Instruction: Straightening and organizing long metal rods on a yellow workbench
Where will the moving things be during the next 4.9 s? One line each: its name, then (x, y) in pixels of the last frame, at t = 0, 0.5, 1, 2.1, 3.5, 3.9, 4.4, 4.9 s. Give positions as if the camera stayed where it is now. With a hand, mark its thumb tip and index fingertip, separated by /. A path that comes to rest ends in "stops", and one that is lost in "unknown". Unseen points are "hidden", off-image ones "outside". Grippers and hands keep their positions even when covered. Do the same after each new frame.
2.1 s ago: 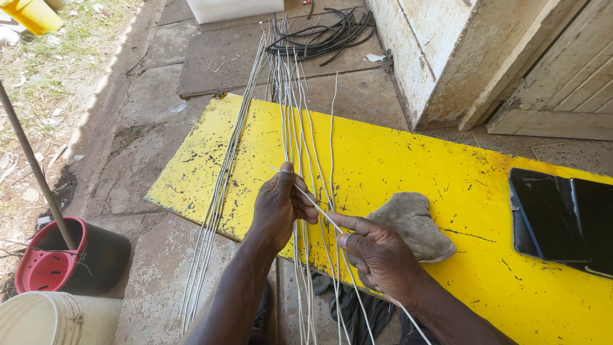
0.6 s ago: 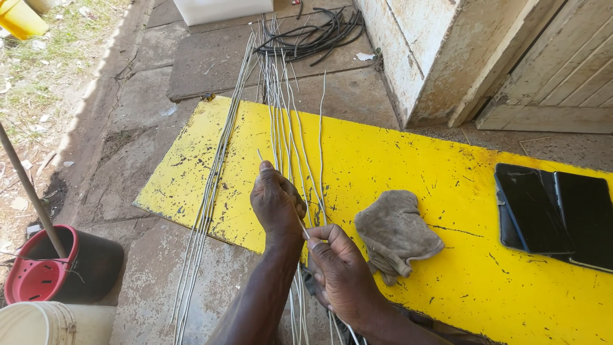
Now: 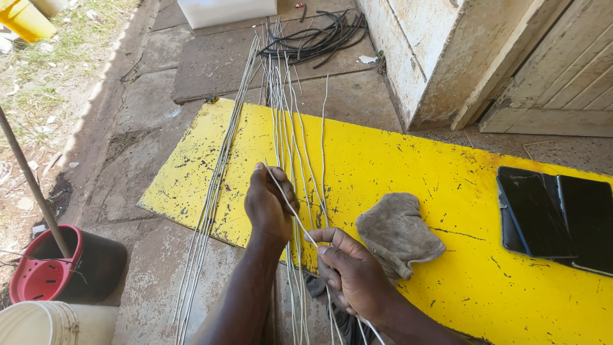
long thin metal rod: (313, 241) (317, 235) (307, 235) (325, 237) (328, 238) (315, 235) (319, 240) (325, 239)
left hand: (261, 165)/(284, 179) (267, 163)/(286, 186) (255, 165)/(277, 187) (287, 171)/(301, 198) (286, 174)/(302, 201) (234, 165)/(258, 181) (260, 166)/(280, 183) (277, 172)/(295, 197)
right hand: (321, 248)/(307, 241) (326, 248)/(312, 229) (319, 252)/(307, 229) (321, 248)/(314, 213) (325, 241)/(311, 209) (332, 258)/(313, 233) (326, 251)/(308, 226) (325, 247)/(312, 221)

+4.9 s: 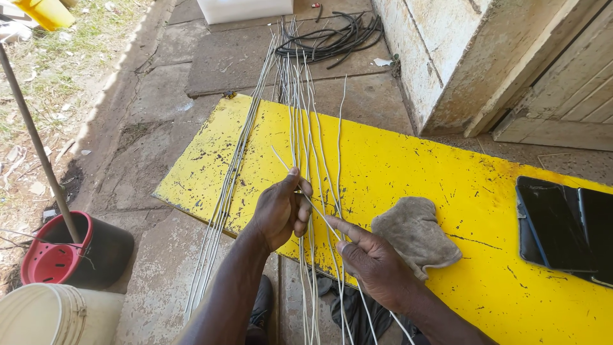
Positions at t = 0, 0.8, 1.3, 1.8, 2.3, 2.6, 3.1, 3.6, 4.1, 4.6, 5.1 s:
long thin metal rod: (338, 237) (322, 240) (323, 238) (321, 241) (321, 235) (326, 232) (324, 231) (302, 231) (311, 229) (305, 233) (296, 229)
left hand: (293, 168)/(311, 194) (276, 159)/(297, 196) (283, 162)/(297, 195) (276, 164)/(294, 194) (273, 160)/(294, 190) (276, 162)/(298, 191) (270, 159)/(291, 185) (248, 158)/(269, 180) (272, 157)/(286, 188) (279, 156)/(286, 190) (241, 157)/(266, 178)
right hand: (339, 244)/(325, 219) (332, 253)/(316, 225) (329, 252)/(315, 222) (326, 252)/(311, 223) (333, 251)/(317, 230) (336, 243)/(316, 240) (333, 243)/(313, 239) (324, 266)/(307, 235) (325, 274)/(309, 224) (327, 277)/(302, 230) (324, 267)/(307, 245)

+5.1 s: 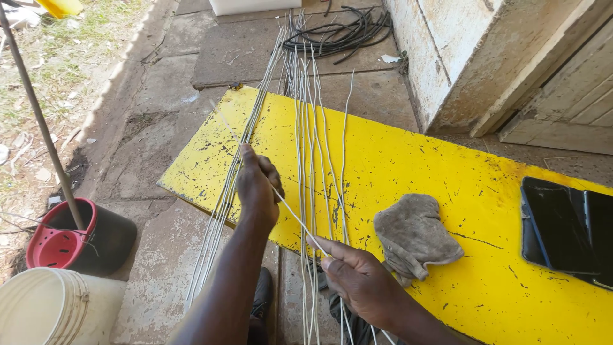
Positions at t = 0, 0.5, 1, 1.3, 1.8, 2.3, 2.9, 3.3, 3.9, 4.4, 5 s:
long thin metal rod: (299, 221) (302, 208) (304, 206) (289, 209) (289, 206) (289, 207) (279, 208) (299, 201) (274, 205) (259, 206) (257, 204)
left hand: (245, 148)/(270, 170) (269, 148)/(286, 178) (266, 149)/(284, 173) (229, 148)/(254, 167) (235, 149)/(259, 167) (234, 150)/(256, 166) (235, 143)/(256, 162) (257, 154)/(282, 172) (224, 148)/(243, 168) (215, 143)/(233, 167) (214, 148)/(234, 167)
right hand: (326, 260)/(309, 238) (335, 255)/(324, 226) (337, 251)/(319, 226) (346, 257)/(324, 238) (344, 256)/(321, 232) (344, 256)/(322, 234) (342, 258)/(319, 239) (341, 245)/(320, 227) (339, 259)/(350, 304) (319, 263)/(344, 308) (319, 261)/(338, 303)

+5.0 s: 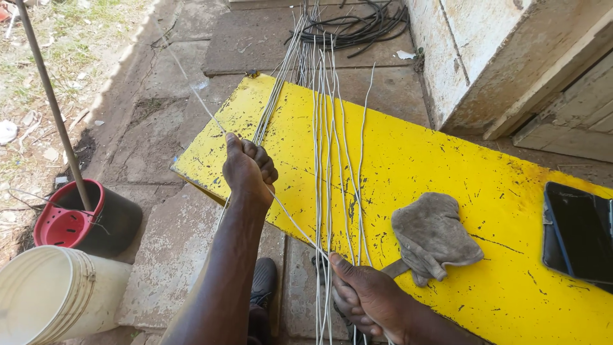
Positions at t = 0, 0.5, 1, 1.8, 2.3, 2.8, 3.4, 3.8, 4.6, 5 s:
long thin metal rod: (273, 194) (312, 191) (308, 192) (315, 179) (319, 181) (339, 192) (306, 204) (308, 205) (436, 206) (411, 180)
left hand: (231, 134)/(251, 155) (286, 144)/(303, 165) (287, 142)/(303, 166) (306, 153)/(320, 151) (307, 149)/(322, 165) (319, 149)/(332, 155) (261, 134)/(278, 160) (271, 136)/(288, 162) (434, 221)/(437, 234) (406, 209)/(407, 220)
right hand: (333, 254)/(351, 298) (338, 252)/(327, 223) (330, 255)/(320, 229) (332, 259)/(332, 230) (351, 265)/(351, 224) (372, 246)/(353, 212) (338, 259)/(325, 229) (338, 260)/(325, 229) (489, 183)/(483, 172) (541, 226)/(597, 222)

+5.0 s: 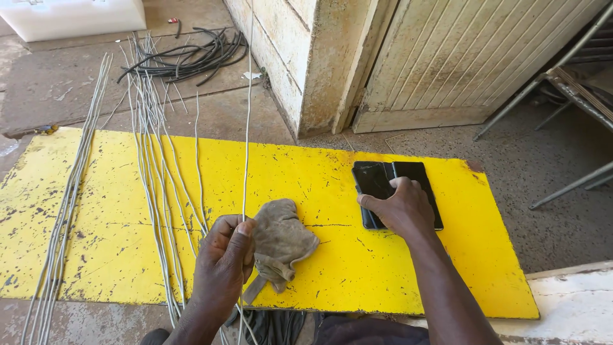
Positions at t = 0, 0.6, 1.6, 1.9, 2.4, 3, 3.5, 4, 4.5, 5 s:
long thin metal rod: (244, 196) (230, 188) (104, 204) (101, 223) (76, 226) hidden hidden hidden hidden hidden
long thin metal rod: hidden hidden hidden (158, 211) (158, 211) (154, 204) (154, 209) (145, 212) (140, 226) (118, 239)
left hand: (247, 224)/(253, 234) (233, 220)/(241, 227) (101, 220)/(107, 216) (100, 235)/(102, 233) (94, 242)/(90, 242) (189, 221)/(180, 228) (160, 228)/(162, 235) (148, 225)/(150, 231) (138, 212)/(124, 197) (88, 205)/(78, 189)
right hand: (359, 197)/(394, 181) (344, 186)/(375, 172) (253, 210)/(255, 215) (262, 201)/(265, 210) (247, 202)/(252, 212) (225, 230)/(229, 233) (230, 228)/(231, 230) (234, 227)/(236, 231) (226, 235)/(228, 236) (207, 254)/(211, 250)

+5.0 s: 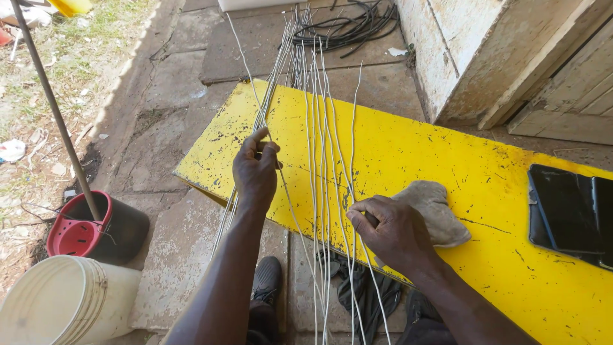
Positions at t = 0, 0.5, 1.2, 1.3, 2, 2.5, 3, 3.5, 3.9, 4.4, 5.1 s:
long thin metal rod: (282, 177) (265, 179) (284, 168) (286, 167) (304, 166) (325, 195) (337, 196) (318, 189) (308, 179) (282, 198) (285, 206)
left hand: (270, 145)/(264, 131) (253, 139)/(249, 125) (279, 148)/(279, 136) (281, 148)/(282, 137) (323, 154)/(328, 146) (347, 199)/(356, 196) (328, 186)/(347, 189) (296, 175)/(323, 172) (299, 163)/(315, 179) (248, 155)/(273, 176) (247, 159)/(265, 179)
right hand: (350, 211)/(350, 210) (285, 287)/(297, 285) (305, 303)/(311, 304) (304, 302)/(311, 304) (328, 239)/(319, 243) (332, 234)/(326, 235) (342, 228)/(333, 229) (357, 251)/(349, 251) (337, 250)/(332, 225) (328, 264)/(308, 234) (312, 268)/(303, 232)

